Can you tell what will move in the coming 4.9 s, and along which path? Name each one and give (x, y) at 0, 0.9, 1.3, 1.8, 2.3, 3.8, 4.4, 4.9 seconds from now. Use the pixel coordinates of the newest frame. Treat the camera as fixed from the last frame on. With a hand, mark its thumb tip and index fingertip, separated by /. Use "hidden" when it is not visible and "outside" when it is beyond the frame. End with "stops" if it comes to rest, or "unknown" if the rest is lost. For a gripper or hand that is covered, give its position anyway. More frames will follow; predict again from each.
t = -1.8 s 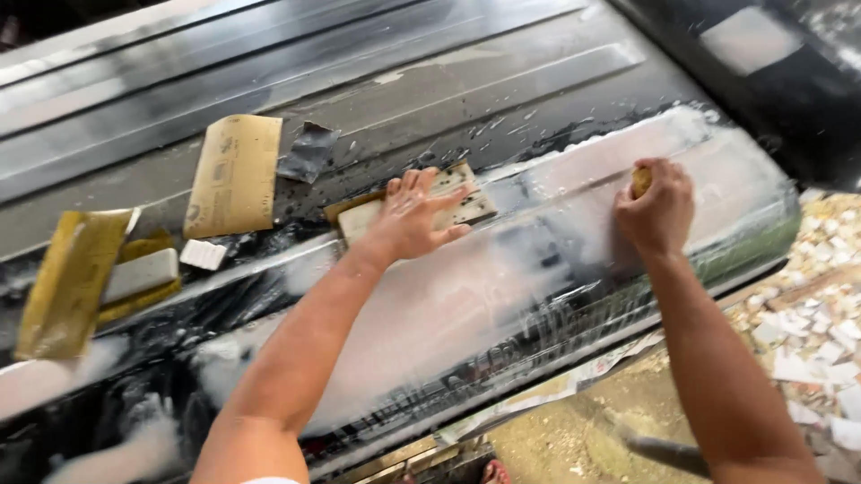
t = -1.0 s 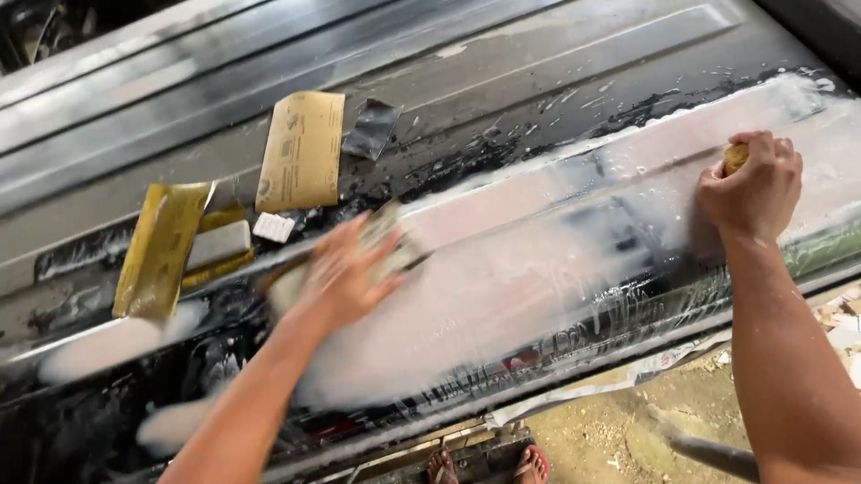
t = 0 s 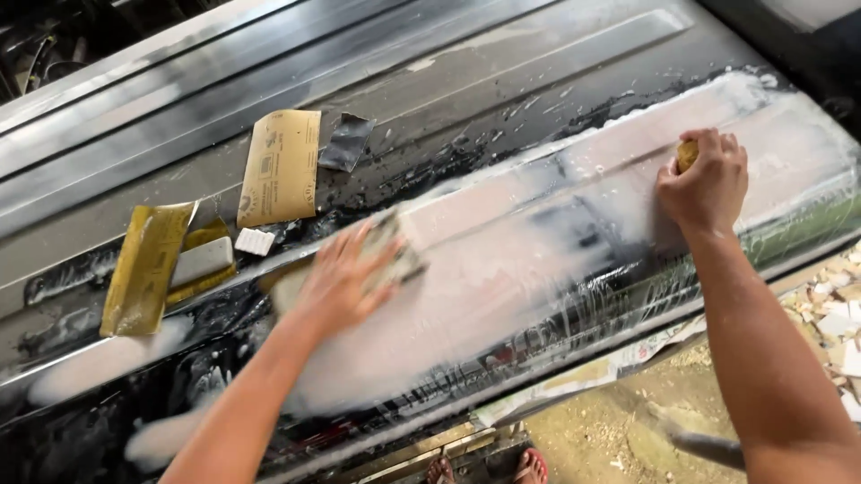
flat sanding block with sandpaper: (344, 272) (339, 290) (339, 290) (379, 234) (407, 212) (344, 272) (346, 274) (308, 296)
left hand: (394, 285)/(400, 237) (392, 314)/(393, 261) (392, 314)/(394, 261) (429, 251)/(434, 204) (457, 226)/(460, 185) (393, 293)/(394, 242) (394, 295)/(401, 247) (356, 311)/(358, 264)

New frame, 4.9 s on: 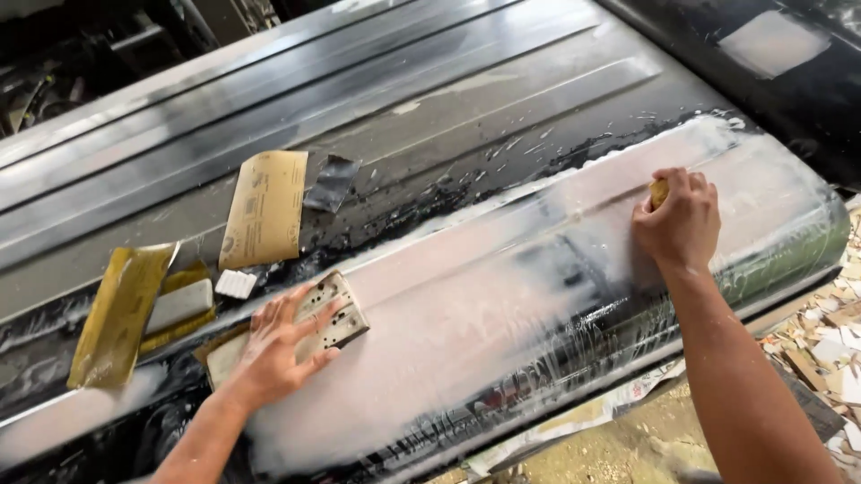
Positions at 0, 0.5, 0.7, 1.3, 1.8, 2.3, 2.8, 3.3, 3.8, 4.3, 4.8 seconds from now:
flat sanding block with sandpaper: (285, 336) (290, 326) (321, 305) (370, 289) (330, 325) (318, 320) (415, 251) (469, 227) (510, 218) (444, 261) (538, 220)
small yellow sponge: (659, 194) (666, 192) (664, 191) (659, 190) (655, 185) (657, 188) (658, 186) (666, 190) (727, 217) hidden hidden
left hand: (336, 352)/(340, 302) (340, 345)/(344, 294) (378, 316)/(377, 268) (434, 288)/(425, 250) (389, 309)/(361, 266) (385, 313)/(372, 268) (472, 264)/(472, 220) (525, 252)/(526, 210) (568, 240)/(575, 200) (493, 279)/(502, 235) (580, 242)/(598, 201)
right hand: (652, 204)/(659, 179) (656, 198)/(665, 180) (658, 201)/(662, 178) (654, 202)/(657, 176) (649, 197)/(653, 173) (653, 199)/(656, 175) (649, 195)/(656, 175) (654, 201)/(664, 176) (708, 224)/(729, 197) (798, 273)/(778, 287) (803, 282)/(795, 289)

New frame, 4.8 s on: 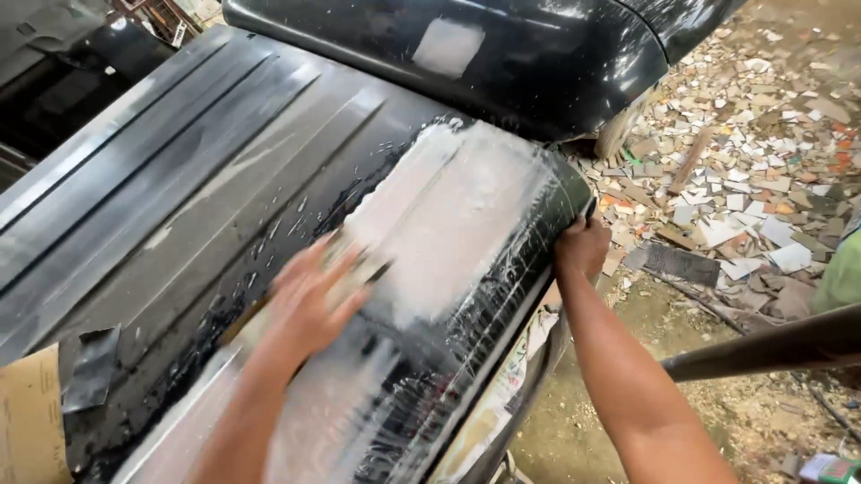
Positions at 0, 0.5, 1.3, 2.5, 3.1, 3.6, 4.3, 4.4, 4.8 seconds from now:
flat sanding block with sandpaper: (307, 298) (388, 178) (312, 293) (381, 213) (364, 236) (372, 199) (345, 267) (340, 267) (329, 289)
left hand: (361, 296)/(357, 251) (438, 180)/(434, 143) (363, 291)/(360, 249) (429, 213)/(427, 171) (413, 243)/(413, 205) (417, 205)/(416, 166) (392, 272)/(390, 232) (388, 270)/(385, 229) (379, 300)/(373, 259)

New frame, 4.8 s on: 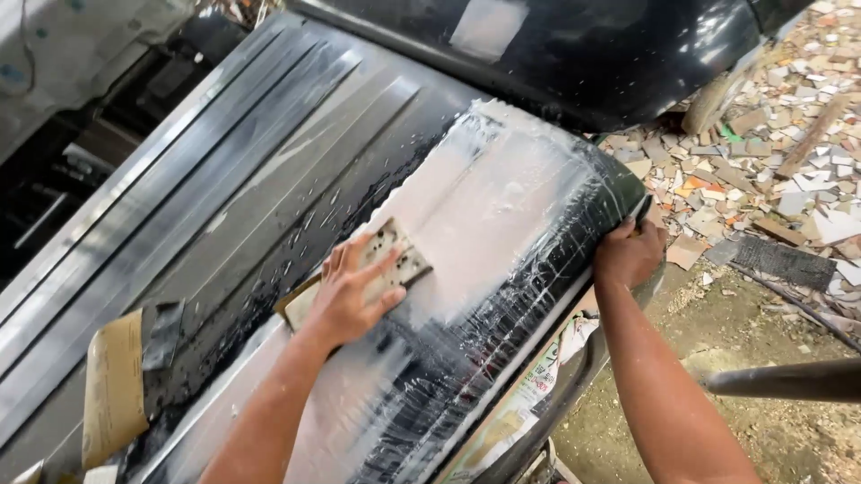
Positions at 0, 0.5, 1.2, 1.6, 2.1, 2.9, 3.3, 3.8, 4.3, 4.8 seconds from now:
flat sanding block with sandpaper: (355, 282) (379, 230) (432, 143) (331, 261) (284, 337) (345, 256) stops
left hand: (402, 296)/(399, 254) (422, 238)/(423, 197) (477, 152)/(480, 118) (376, 273)/(377, 232) (338, 328)/(338, 287) outside outside outside (321, 435)/(292, 407) (391, 280)/(367, 226)
right hand: (629, 222)/(637, 223) (627, 222)/(632, 226) (628, 222)/(633, 226) (632, 223)/(637, 226) (634, 223)/(636, 226) (638, 215)/(637, 215) (631, 210)/(628, 198) (626, 229)/(636, 207) (629, 216)/(634, 214) (628, 222)/(633, 224)

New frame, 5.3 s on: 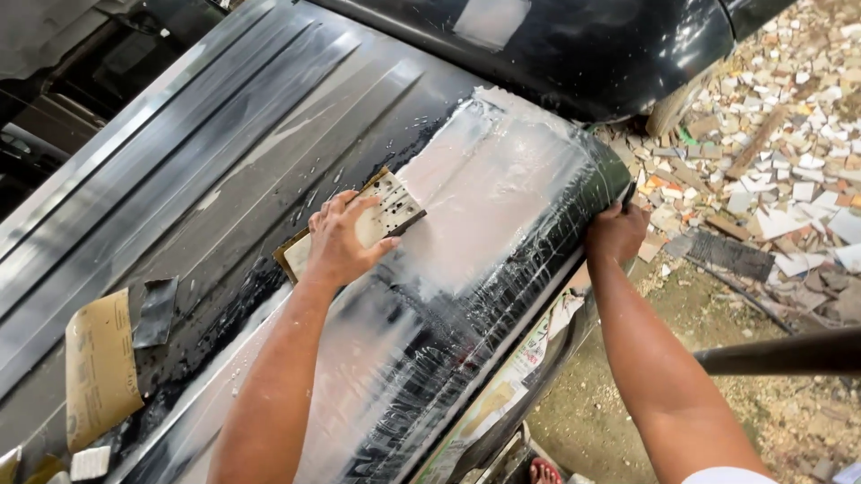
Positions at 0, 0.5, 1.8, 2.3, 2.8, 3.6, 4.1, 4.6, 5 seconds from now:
flat sanding block with sandpaper: (351, 231) (409, 156) (259, 342) (305, 298) (318, 274) (272, 335) (229, 405) (202, 435) (367, 209)
left hand: (396, 246)/(380, 203) (441, 177)/(441, 141) (302, 336)/(293, 297) (346, 284)/(323, 253) (353, 266)/(333, 237) (322, 320)/(300, 290) (275, 362)/(251, 334) (257, 384)/(232, 356) (409, 211)/(391, 180)

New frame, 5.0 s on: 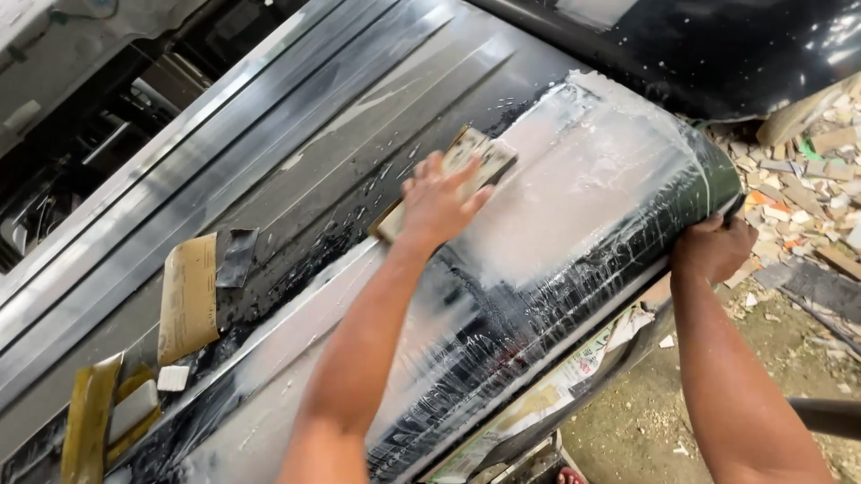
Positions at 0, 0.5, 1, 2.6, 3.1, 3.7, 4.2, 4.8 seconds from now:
flat sanding block with sandpaper: (445, 188) (490, 149) (262, 361) hidden hidden outside (165, 425) (293, 309)
small yellow sponge: hidden hidden hidden hidden hidden outside (252, 378) (298, 246)
left hand: (484, 196)/(470, 163) (515, 172)/(513, 135) (307, 349)/(298, 314) outside outside outside (268, 420)/(218, 332) (347, 333)/(330, 286)

